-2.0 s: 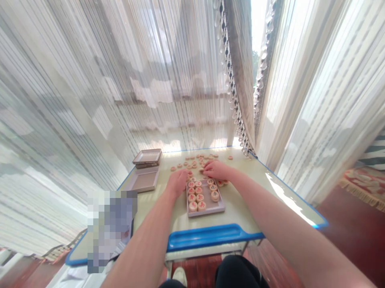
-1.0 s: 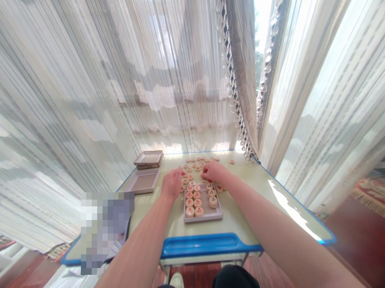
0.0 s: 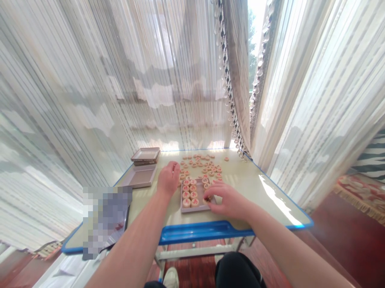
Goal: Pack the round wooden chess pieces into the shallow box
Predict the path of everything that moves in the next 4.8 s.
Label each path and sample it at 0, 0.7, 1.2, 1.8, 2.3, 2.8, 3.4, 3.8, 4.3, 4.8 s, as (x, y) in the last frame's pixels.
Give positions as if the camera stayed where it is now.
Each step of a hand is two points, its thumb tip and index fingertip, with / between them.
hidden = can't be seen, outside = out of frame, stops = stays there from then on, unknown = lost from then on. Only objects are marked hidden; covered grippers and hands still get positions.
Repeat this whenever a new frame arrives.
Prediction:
left hand: (177, 165)/(179, 168) (178, 166)/(181, 173) (179, 166)/(180, 175) (180, 167)/(180, 176) (181, 169)/(181, 175) (178, 171)/(179, 177) (179, 170)/(179, 177) (180, 169)/(180, 176) (177, 171)/(178, 177) (177, 171)/(178, 178)
right hand: (210, 204)/(204, 202) (209, 205)/(200, 208) (211, 206)/(204, 205) (213, 208)/(208, 211) (217, 207)/(210, 212) (215, 201)/(206, 202) (203, 172)/(202, 178) (208, 172)/(205, 176) (210, 173)/(206, 176) (212, 176)/(211, 177)

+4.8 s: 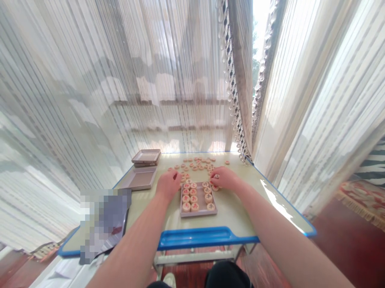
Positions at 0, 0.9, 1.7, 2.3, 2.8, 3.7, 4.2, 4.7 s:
round wooden chess piece: hidden (213, 175) (211, 205) stops
left hand: (178, 174)/(178, 181) (178, 174)/(178, 182) (178, 174)/(178, 181) (177, 174)/(177, 181) (178, 175)/(178, 181) (174, 168)/(178, 169) (177, 162)/(180, 169) (173, 161)/(180, 169)
right hand: (213, 180)/(212, 181) (213, 175)/(212, 176) (214, 210)/(209, 205) (211, 207)/(209, 207) (214, 207)/(211, 203) (220, 164)/(214, 161) (210, 168)/(206, 168) (205, 173)/(202, 174)

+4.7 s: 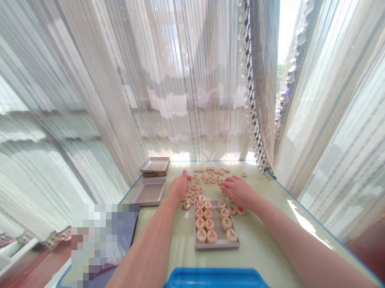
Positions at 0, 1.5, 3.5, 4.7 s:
left hand: (185, 171)/(192, 179) (187, 184)/(192, 183) (186, 180)/(192, 179) (214, 187)/(212, 186)
right hand: (221, 187)/(217, 187) (237, 182)/(233, 180) (221, 184)/(218, 186) (216, 186)/(217, 183)

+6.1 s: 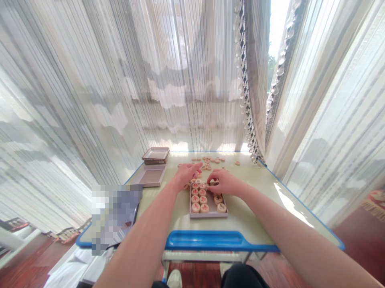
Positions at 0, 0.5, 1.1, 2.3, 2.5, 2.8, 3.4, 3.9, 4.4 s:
left hand: (202, 163)/(200, 173) (204, 164)/(201, 173) (205, 165)/(202, 174) (204, 166)/(200, 175) (204, 166)/(199, 175) (203, 166)/(198, 175) (193, 167)/(193, 168) (191, 172)/(193, 168) (192, 172)/(195, 169)
right hand: (208, 187)/(208, 185) (210, 191)/(208, 189) (211, 189)/(209, 190) (210, 188)/(208, 187) (211, 188)/(209, 187) (211, 188)/(208, 188) (224, 171)/(222, 170) (225, 172)/(221, 171) (218, 172)/(216, 169)

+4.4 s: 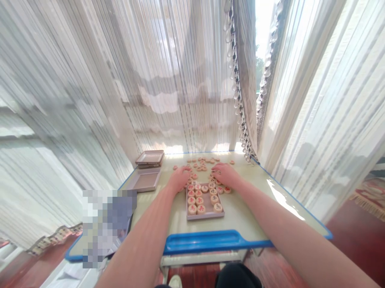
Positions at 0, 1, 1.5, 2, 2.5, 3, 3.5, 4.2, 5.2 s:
round wooden chess piece: hidden hidden hidden hidden hidden (196, 175) (203, 170) (206, 176) (206, 185)
left hand: (188, 174)/(191, 171) (174, 159)/(184, 163) (183, 161)/(190, 166) (194, 166)/(196, 170) (189, 173)/(191, 173) (197, 173)/(196, 174) (204, 170)/(205, 169) (199, 170)/(200, 164) (187, 168)/(190, 165)
right hand: (214, 173)/(212, 170) (222, 170)/(217, 169) (219, 171)/(214, 169) (218, 171)/(213, 171) (216, 173)/(213, 173) (216, 171)/(212, 172) (208, 173)/(204, 166) (205, 179)/(206, 175) (206, 187)/(206, 182)

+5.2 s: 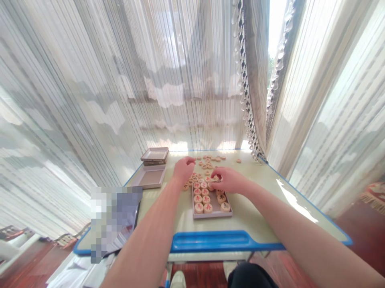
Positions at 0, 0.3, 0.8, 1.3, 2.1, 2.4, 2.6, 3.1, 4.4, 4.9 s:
round wooden chess piece: hidden hidden hidden (230, 177) (230, 178) (230, 177) (229, 174) (214, 190) (214, 196) (213, 194)
left hand: (192, 165)/(195, 162) (184, 167)/(189, 165) (187, 170)/(190, 168) (196, 179)/(201, 180) (193, 173)/(199, 172) (191, 174)/(198, 173) (189, 172)/(196, 171) (191, 171)/(196, 170) stops
right hand: (211, 185)/(212, 179) (216, 172)/(217, 173) (236, 168)/(236, 170) (232, 170)/(231, 174) (230, 178)/(234, 179) (230, 179)/(234, 179) (229, 174)/(232, 174) (214, 194)/(217, 190) (215, 199)/(216, 198) (214, 195)/(217, 195)

